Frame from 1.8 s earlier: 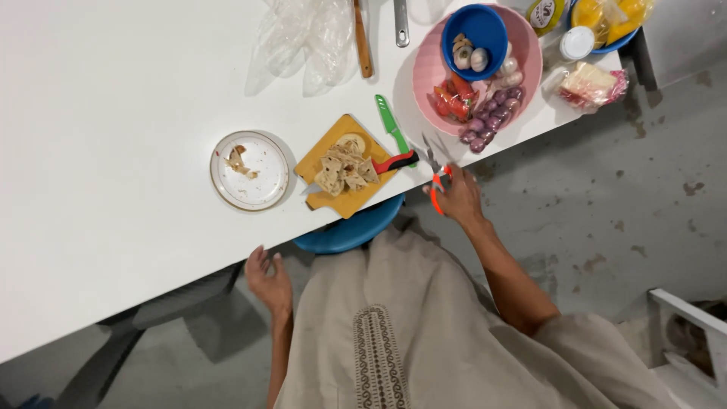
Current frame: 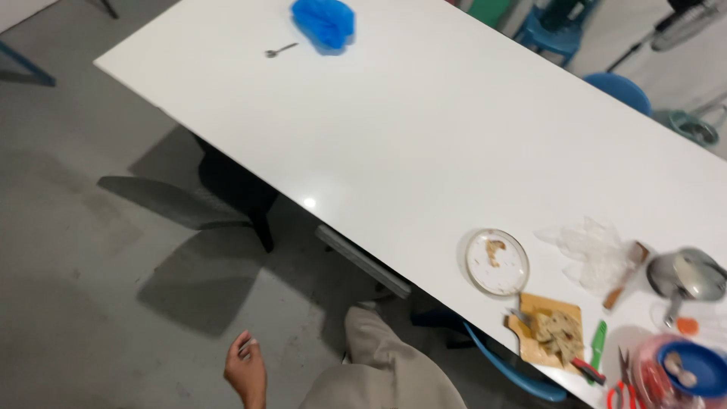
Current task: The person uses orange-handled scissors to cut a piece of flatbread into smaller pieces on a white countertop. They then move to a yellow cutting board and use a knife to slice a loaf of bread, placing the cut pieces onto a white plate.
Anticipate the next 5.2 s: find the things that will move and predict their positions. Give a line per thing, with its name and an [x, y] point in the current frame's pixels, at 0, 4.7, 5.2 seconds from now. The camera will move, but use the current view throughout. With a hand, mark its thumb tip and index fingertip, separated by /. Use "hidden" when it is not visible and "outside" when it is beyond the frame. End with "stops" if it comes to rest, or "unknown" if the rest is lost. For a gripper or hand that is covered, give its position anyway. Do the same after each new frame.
left hand: [253, 342]/[246, 334] [424, 278]/[430, 275] [452, 287]/[447, 279]

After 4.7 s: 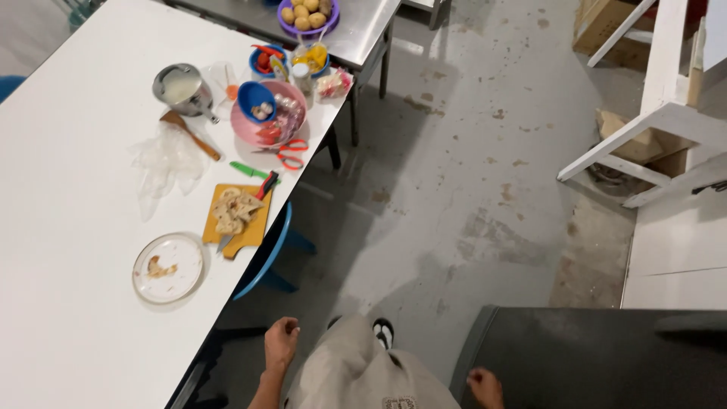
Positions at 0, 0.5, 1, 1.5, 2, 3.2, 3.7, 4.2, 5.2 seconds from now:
left hand: [297, 328]/[294, 321] [312, 278]/[306, 283] [370, 119]/[365, 115] [359, 217]/[353, 219] [327, 228]/[321, 231] [337, 115]/[331, 113] [381, 38]/[379, 41] outside outside
right hand: [467, 378]/[470, 374] [465, 294]/[469, 292] [495, 199]/[500, 202] [453, 98]/[457, 102] [367, 115]/[364, 116] [442, 114]/[447, 120] [480, 125]/[479, 127] [475, 83]/[475, 85] outside

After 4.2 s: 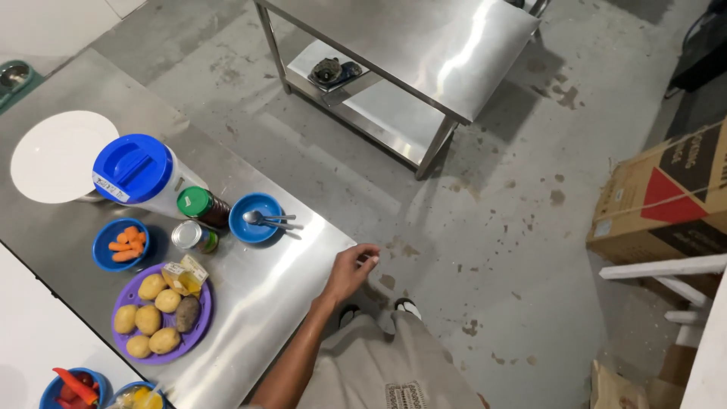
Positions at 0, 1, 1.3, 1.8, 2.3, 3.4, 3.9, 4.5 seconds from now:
left hand: [378, 261]/[380, 252] [341, 260]/[343, 265] [327, 283]/[325, 280] [323, 303]/[319, 298] [312, 319]/[309, 315] [311, 327]/[305, 322] [311, 326]/[306, 321] [307, 329]/[300, 324]
right hand: [456, 397]/[455, 401] [375, 286]/[371, 282] [427, 244]/[427, 218] [412, 230]/[416, 197] [396, 223]/[401, 189] [398, 252]/[393, 223] [397, 249]/[391, 220] [392, 251]/[387, 224]

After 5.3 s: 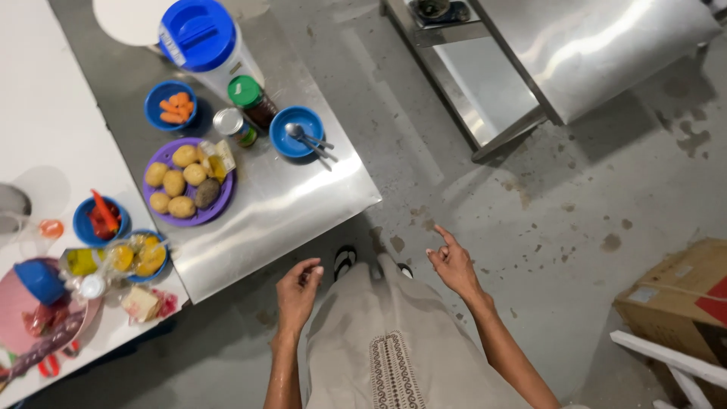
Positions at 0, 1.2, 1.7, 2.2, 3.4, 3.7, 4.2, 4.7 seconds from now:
blue bowl with spoons: [296, 133] [292, 121] [284, 144] [266, 160] stops
left hand: [318, 269]/[317, 261] [288, 140]/[287, 142] [273, 161]/[269, 162] [268, 218]/[259, 217] [614, 242]/[611, 237] [673, 180]/[667, 182] outside [630, 53]/[622, 54]
right hand: [429, 253]/[438, 227] [401, 261]/[407, 245] [406, 261]/[412, 246] [414, 263]/[417, 247] [666, 279]/[668, 266] [711, 248]/[711, 238] outside outside

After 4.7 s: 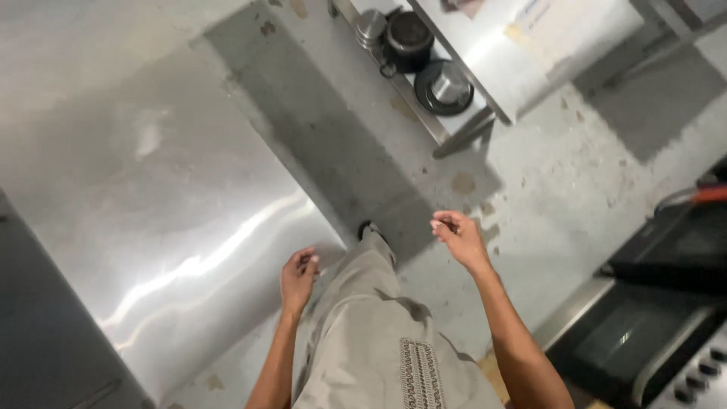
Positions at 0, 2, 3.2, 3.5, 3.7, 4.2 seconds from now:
plain cream plate: hidden [492, 217] outside outside outside outside
right hand: [438, 224]/[436, 217] [487, 168]/[485, 173] outside/[169, 406] outside outside outside

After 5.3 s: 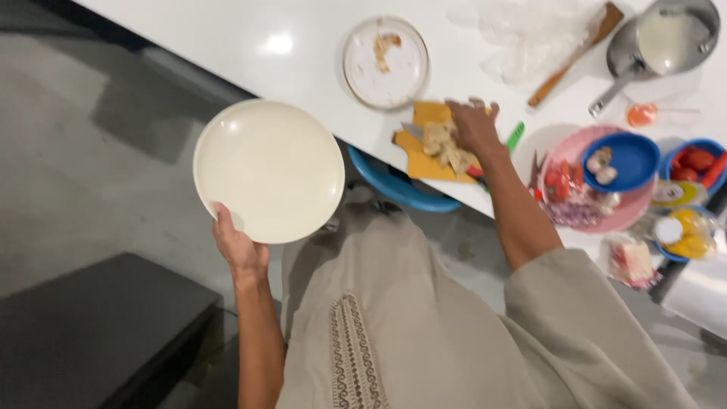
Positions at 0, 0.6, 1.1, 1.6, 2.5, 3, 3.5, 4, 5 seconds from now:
plain cream plate: [269, 170] [298, 110] [332, 115] [331, 120] [324, 138] stops
triangular flatbread wedge: hidden [498, 160] [365, 144] [343, 101] [336, 116] stops
bunch of flatbread pieces: hidden hidden hidden hidden [498, 174] [511, 163] [319, 138] stops
left hand: [216, 204]/[226, 180] [260, 123]/[277, 121] [305, 137]/[305, 132] [299, 147]/[290, 134] [281, 162]/[254, 136] [269, 162]/[245, 145] [292, 156]/[282, 135] [285, 167]/[276, 144] [271, 199]/[250, 180]
right hand: [454, 128]/[449, 101] [508, 161]/[506, 157] [386, 161]/[390, 156] [367, 105]/[364, 97] [487, 199]/[500, 172] [496, 173]/[506, 169] [327, 147]/[338, 132] [380, 173]/[392, 157] [482, 218]/[500, 204]

